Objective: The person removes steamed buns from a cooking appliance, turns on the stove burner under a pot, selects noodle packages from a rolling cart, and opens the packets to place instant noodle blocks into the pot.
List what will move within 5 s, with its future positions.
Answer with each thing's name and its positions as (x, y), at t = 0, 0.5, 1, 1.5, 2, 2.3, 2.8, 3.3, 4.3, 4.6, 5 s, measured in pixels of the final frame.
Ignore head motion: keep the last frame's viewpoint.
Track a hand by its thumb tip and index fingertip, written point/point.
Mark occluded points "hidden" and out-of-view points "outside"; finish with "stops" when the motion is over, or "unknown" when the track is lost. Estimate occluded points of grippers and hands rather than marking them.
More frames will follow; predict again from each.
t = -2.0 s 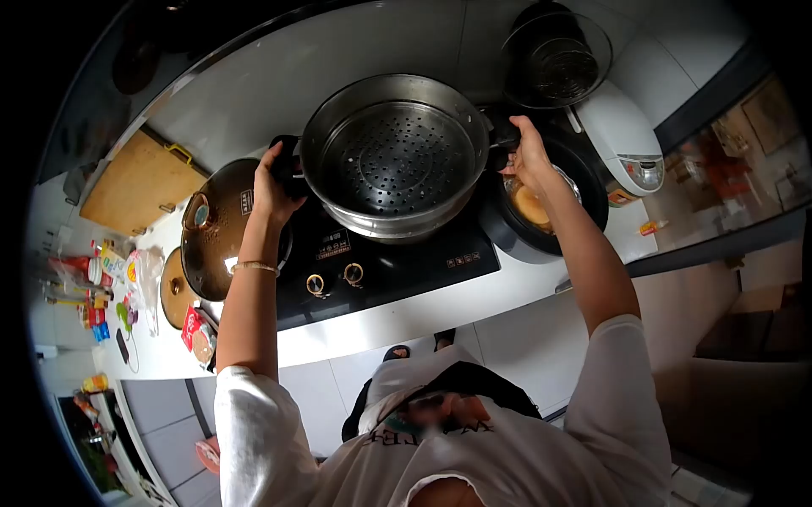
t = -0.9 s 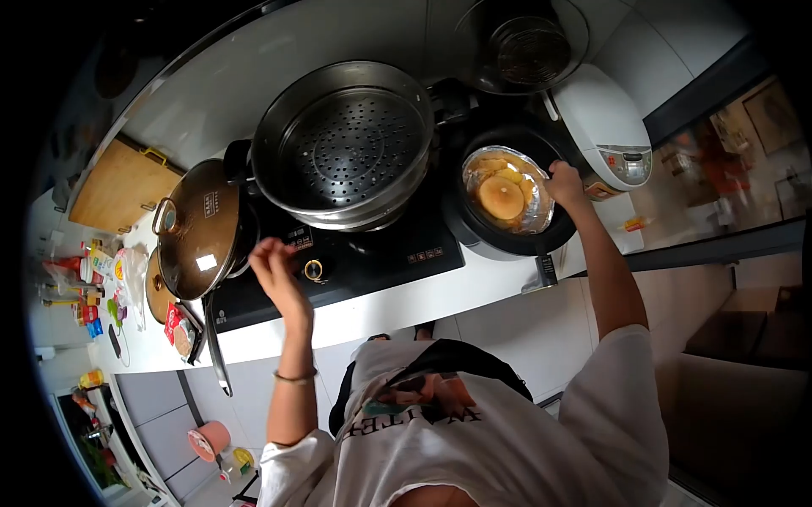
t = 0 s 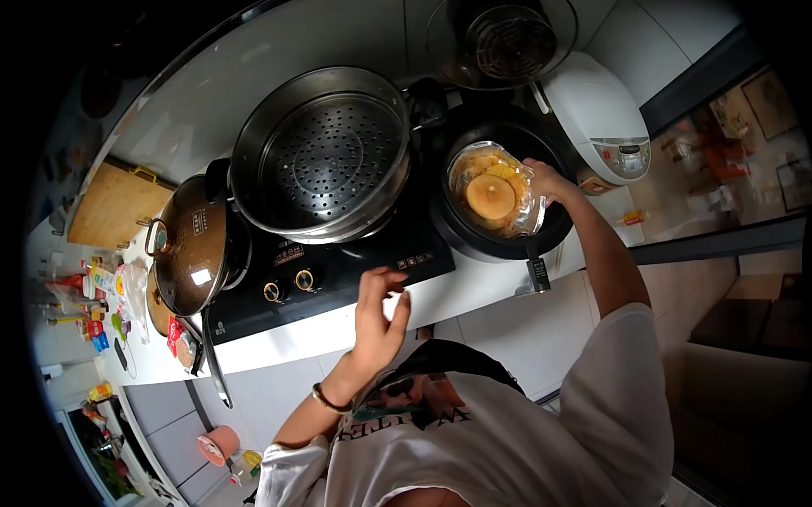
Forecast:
foil tray with bun: (495, 191) (499, 185) (504, 185) (506, 184) (503, 184) (502, 183) (535, 180) (516, 141) (323, 149) stops
left hand: (404, 295)/(401, 279) (485, 207)/(481, 190) (492, 189)/(475, 166) (513, 208)/(484, 179) (504, 204)/(477, 170) (508, 202)/(488, 173) (538, 204)/(533, 172) (424, 75)/(370, 46) (269, 158)/(264, 154) (265, 147)/(249, 146) (283, 158)/(266, 155)
right hand: (526, 184)/(523, 168) (544, 180)/(531, 166) (549, 188)/(536, 166) (541, 175)/(533, 176) (554, 151)/(509, 163) (542, 154)/(506, 162) (576, 174)/(549, 164) (584, 153)/(531, 122) (366, 116)/(364, 111) (423, 25)/(432, 9) outside

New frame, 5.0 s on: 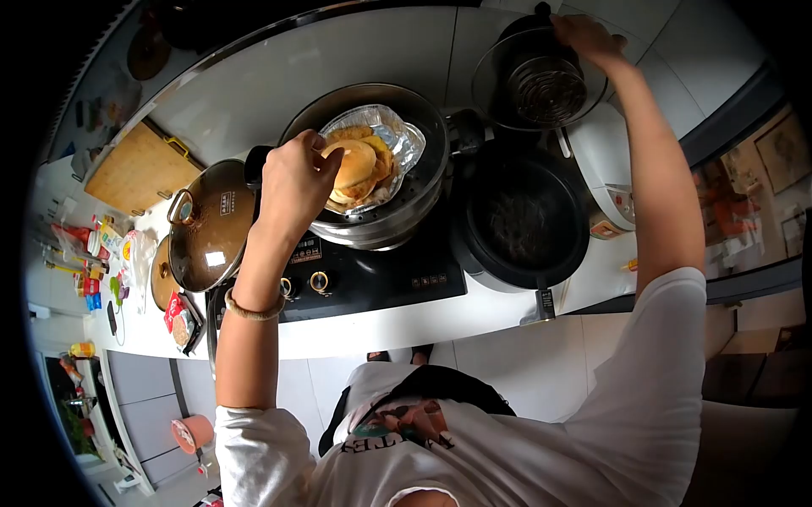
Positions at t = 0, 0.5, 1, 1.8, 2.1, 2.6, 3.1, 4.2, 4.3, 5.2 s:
left hand: (337, 153)/(320, 148) (312, 186)/(299, 182) (359, 393)/(355, 387) (274, 429)/(274, 422) (301, 423)/(301, 414) (442, 381)/(438, 373) (487, 375)/(480, 368) (512, 343)/(510, 344) (513, 354)/(510, 356) (539, 357)/(525, 362)
right hand: (556, 17)/(564, 24) outside (347, 292)/(354, 285) (312, 286)/(334, 285) (355, 308)/(372, 295) (530, 309)/(543, 305) (542, 312)/(558, 306) (578, 22)/(585, 13) (552, 17)/(559, 10) (534, 11)/outside

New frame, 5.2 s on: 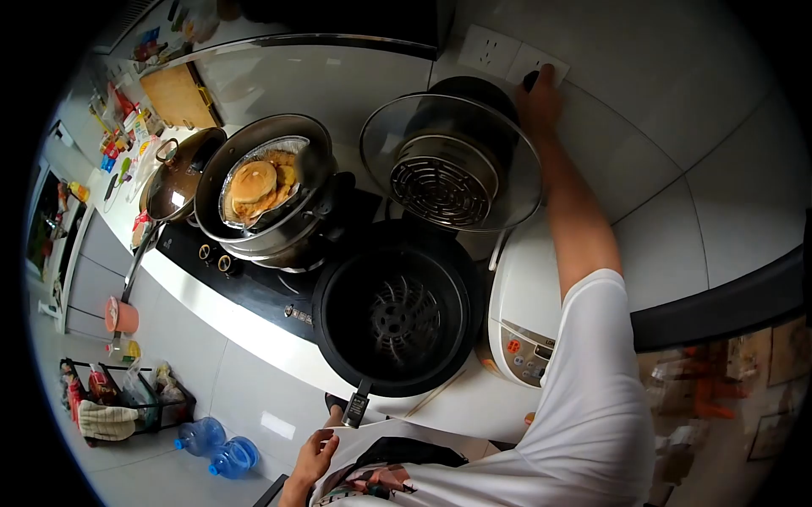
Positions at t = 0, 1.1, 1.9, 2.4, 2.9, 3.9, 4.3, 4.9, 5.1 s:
black air fryer with glass lid: (397, 308) (397, 308) (397, 308) (399, 307) (398, 309) (419, 297) stops
black power plug with cord: (530, 80) (534, 80) (612, 158) (626, 201) (611, 194) (596, 192) hidden hidden hidden
left hand: (336, 439)/(331, 435) (332, 443)/(323, 437) (368, 181)/(356, 130) (450, 100)/(440, 93) (422, 166)/(412, 152) (339, 374)/(351, 364) (339, 376)/(345, 368) (318, 381)/(309, 369) (338, 402)/(317, 386)
right hand: (522, 82)/(542, 70) (514, 77)/(540, 70) (597, 156)/(610, 149) (622, 194)/(622, 189) (606, 188)/(606, 178) (585, 189)/(588, 168) (396, 379)/(380, 318) (395, 377)/(373, 343) (397, 377)/(377, 343)

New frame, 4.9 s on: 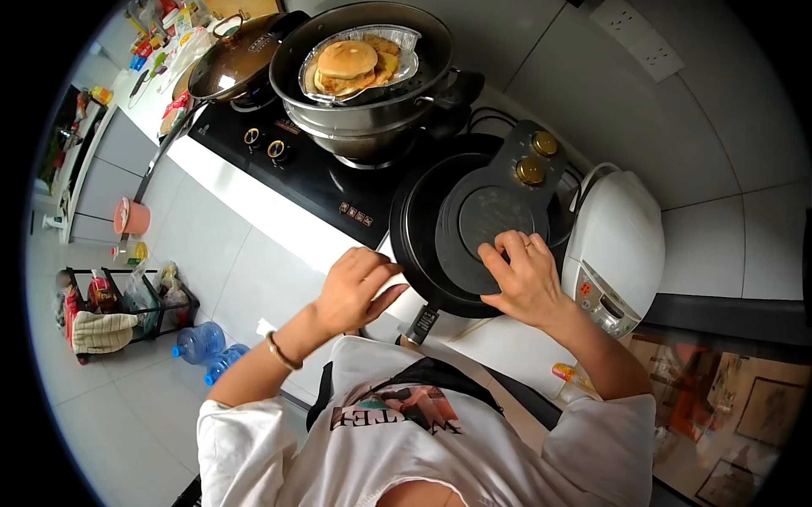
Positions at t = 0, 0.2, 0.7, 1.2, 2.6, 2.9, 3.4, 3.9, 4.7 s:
black air fryer with glass lid: (480, 226) (480, 228) (478, 219) (475, 222) (477, 226) (470, 232) (445, 265) (388, 299) (434, 457)
black power plug with cord: hidden hidden (671, 207) (707, 180) hidden hidden hidden hidden hidden
left hand: (403, 287)/(398, 271) (408, 315)/(381, 294) (441, 330)/(427, 330) (444, 326)/(431, 332) (408, 168)/(427, 178) (399, 177)/(416, 180) (352, 221)/(370, 216) (296, 249)/(319, 252) (430, 420)/(442, 406)
right hand: (487, 295)/(484, 252) (486, 295)/(486, 252) (649, 201)/(677, 172) (695, 182)/(697, 161) (550, 282)/(537, 275) (546, 290)/(532, 280) (530, 328)/(518, 311) (463, 401)/(457, 375) outside

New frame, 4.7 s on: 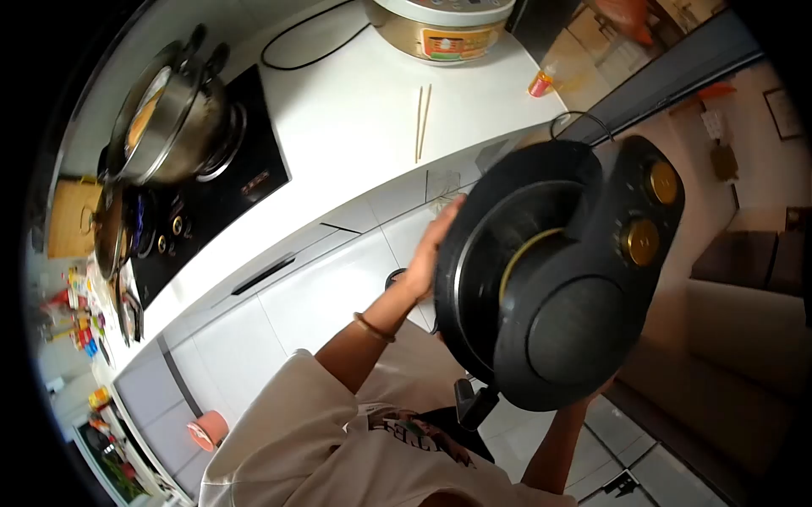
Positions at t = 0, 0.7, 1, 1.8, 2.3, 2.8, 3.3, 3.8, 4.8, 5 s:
black air fryer with glass lid: (552, 276) (507, 275) (491, 262) (482, 258) (479, 258) (472, 256) stops
left hand: (451, 206)/(463, 198) (469, 231)/(473, 225) (460, 227)/(467, 227) (457, 228)/(461, 230) (455, 227)/(455, 235) (431, 279)/(435, 275) (308, 346)/(311, 344) (266, 393)/(271, 392) (255, 381)/(261, 381) (259, 373)/(264, 373)
right hand: (607, 354)/(612, 330) (534, 322)/(532, 309) (523, 294)/(514, 283) (506, 285)/(502, 280) (507, 283)/(501, 280) (511, 295)/(509, 294) (342, 277)/(344, 262) (178, 241)/(191, 227) (178, 229)/(184, 226) (182, 227)/(189, 222)

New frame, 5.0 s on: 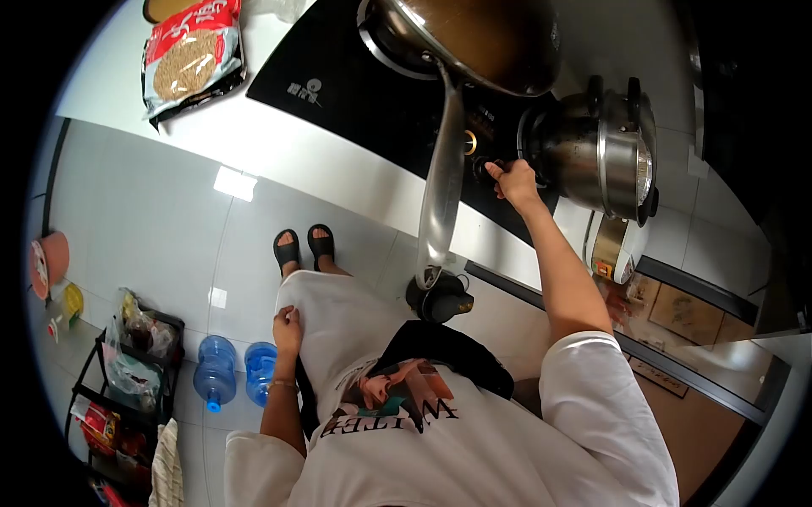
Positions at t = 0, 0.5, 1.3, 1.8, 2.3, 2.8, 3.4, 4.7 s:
black and gold stove knob: (492, 170) (496, 170) (502, 169) stops
right hand: (487, 165)/(498, 177) (487, 170)/(503, 172) (505, 172)/(503, 159) (506, 176)/(503, 169) (505, 178)/(502, 174) (498, 176)/(510, 165) (502, 174)/(503, 165) (504, 174)/(502, 168)

